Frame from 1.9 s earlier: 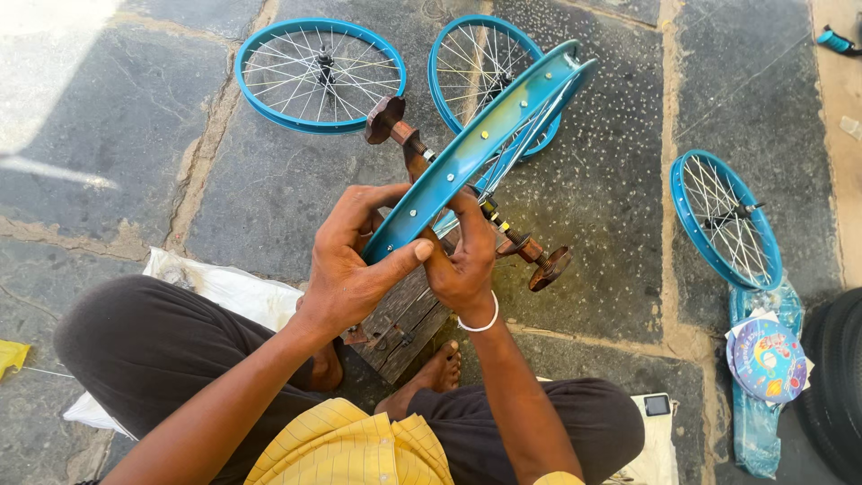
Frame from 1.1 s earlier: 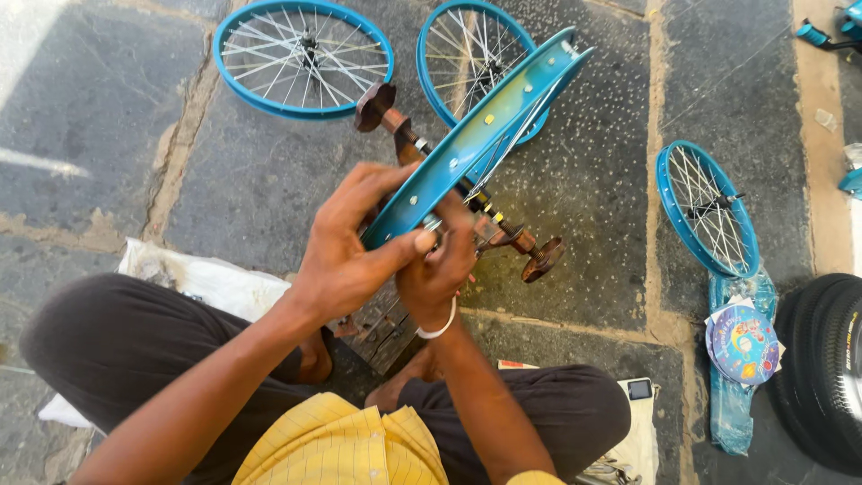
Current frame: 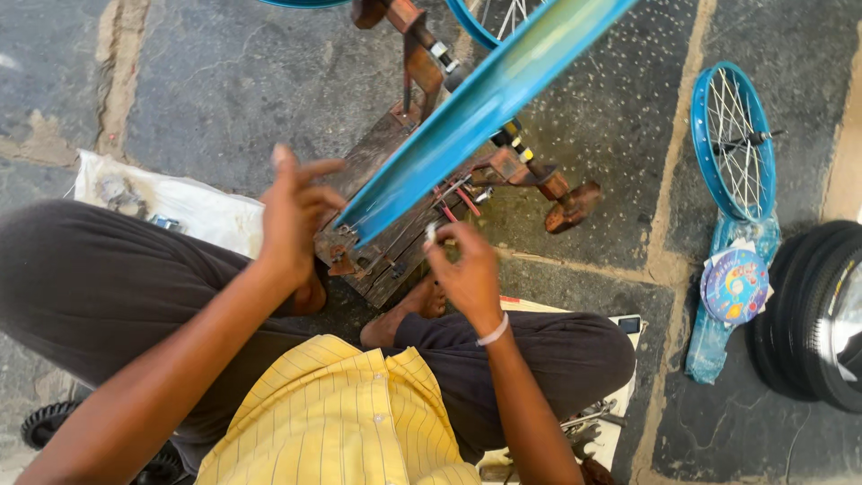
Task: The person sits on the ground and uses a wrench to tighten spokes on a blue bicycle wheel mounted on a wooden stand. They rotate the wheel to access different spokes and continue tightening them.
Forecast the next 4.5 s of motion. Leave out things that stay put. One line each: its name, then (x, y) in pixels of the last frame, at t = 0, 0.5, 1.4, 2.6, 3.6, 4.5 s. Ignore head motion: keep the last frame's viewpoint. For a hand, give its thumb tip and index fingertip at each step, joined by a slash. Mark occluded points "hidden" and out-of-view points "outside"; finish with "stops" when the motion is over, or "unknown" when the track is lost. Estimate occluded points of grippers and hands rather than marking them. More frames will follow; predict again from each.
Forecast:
small round metal spoke wrench: (432, 234) (448, 215) stops
left hand: (283, 161)/(343, 173) (363, 236)/(337, 189) outside outside/(383, 11) (430, 48)/(450, 38) outside
right hand: (430, 240)/(439, 233) (437, 218)/(440, 221) (591, 167)/(580, 180) (581, 165)/(580, 165) (564, 154)/(580, 149) (608, 119)/(617, 127)

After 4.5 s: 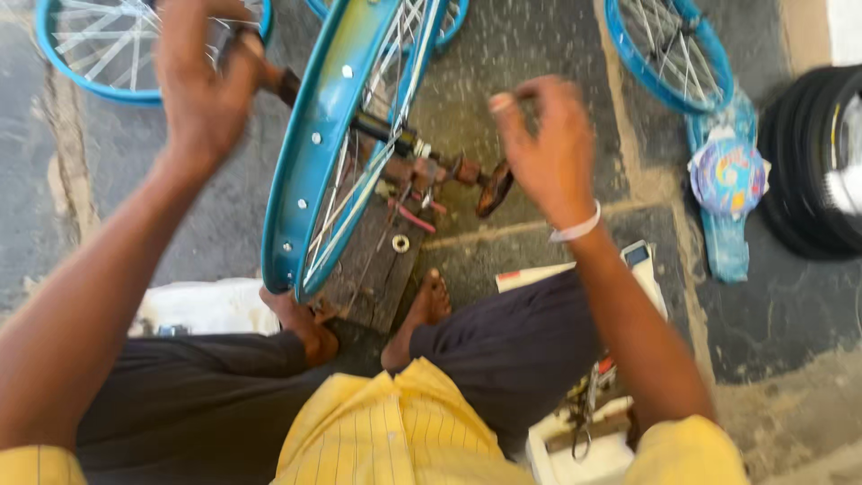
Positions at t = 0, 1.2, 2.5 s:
blue spoked bicycle wheel: (364, 121) (364, 121) (373, 104)
left hand: (245, 33)/(242, 27) (322, 12)/(291, 43) (377, 226)/(367, 144)
right hand: (496, 106)/(513, 107) (501, 147)/(494, 153) (406, 242)/(466, 199)

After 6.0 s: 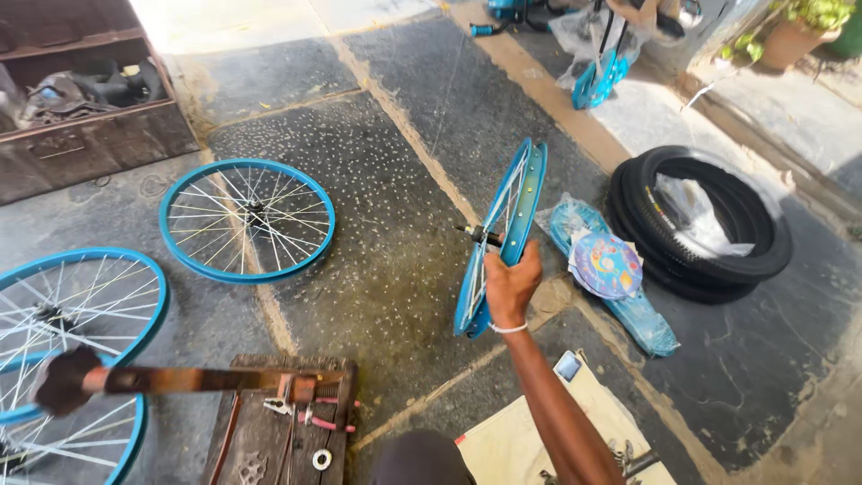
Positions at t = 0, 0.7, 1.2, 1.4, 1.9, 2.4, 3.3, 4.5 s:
blue spoked bicycle wheel: (498, 238) hidden outside (200, 409) (194, 405) (173, 403) (214, 380) (178, 397)
right hand: (498, 251)/(510, 243) outside outside (427, 337)/(432, 334) (434, 340)/(433, 335) (414, 360)/(416, 339) (413, 363)/(415, 337) (391, 406)/(387, 388)

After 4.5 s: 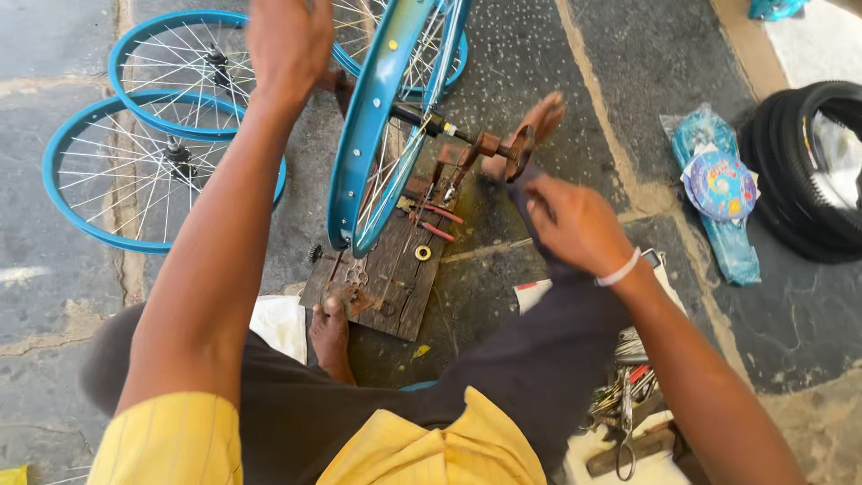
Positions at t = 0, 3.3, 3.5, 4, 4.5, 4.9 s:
left hand: (317, 5)/(308, 13) (321, 86)/(314, 93) (315, 58)/(306, 69) (310, 93)/(303, 100) (325, 104)/(314, 121) (291, 69)/(296, 93)
right hand: (534, 211)/(532, 196) (485, 182)/(499, 164) (504, 161)/(510, 164) (494, 165)/(506, 161) (491, 181)/(504, 165) (497, 152)/(494, 178)

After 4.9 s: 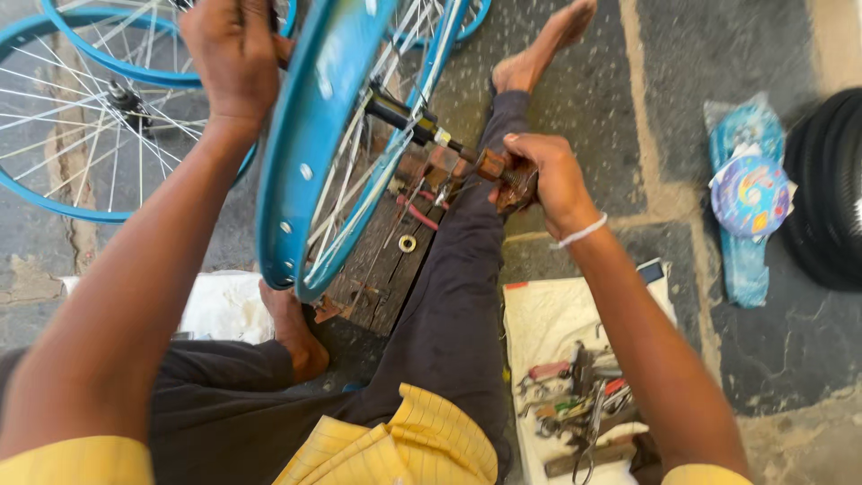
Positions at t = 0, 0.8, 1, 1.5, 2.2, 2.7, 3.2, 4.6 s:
blue spoked bicycle wheel: (361, 105) (361, 105) (378, 103) (374, 102) (385, 108) (359, 112) stops
left hand: outside/(264, 18) outside/(286, 3) outside (167, 99)/(201, 110) (342, 276)/(317, 269) (330, 250)/(287, 225) (319, 277)/(286, 257) (320, 178)/(255, 117)
right hand: (518, 132)/(508, 164) (514, 65)/(516, 24) (458, 95)/(468, 12) (505, 214)/(512, 198) (516, 143)/(514, 140) (525, 186)/(521, 179) (410, 249)/(407, 235) (392, 178)/(417, 202)

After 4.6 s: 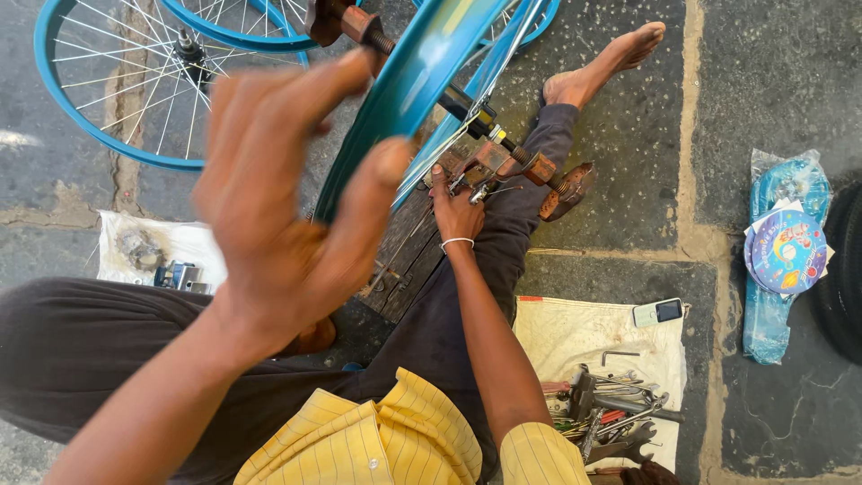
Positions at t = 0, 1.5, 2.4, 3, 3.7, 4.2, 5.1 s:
blue spoked bicycle wheel: (434, 92) (466, 120) (487, 110) (489, 110) (491, 86) (474, 81) (475, 98)
small round metal spoke wrench: hidden (433, 234) (451, 269) (465, 288) (448, 266) hidden hidden
left hand: (395, 147)/(350, 78) (394, 268)/(369, 205) (424, 285)/(424, 200) (433, 269)/(432, 186) (431, 282)/(403, 171) (407, 261)/(367, 172) (417, 251)/(375, 175)
right hand: (435, 168)/(454, 197) (404, 247)/(431, 203) (391, 208)/(441, 198) (401, 210)/(446, 204) (394, 242)/(431, 205) (382, 244)/(396, 222) (415, 230)/(390, 139)

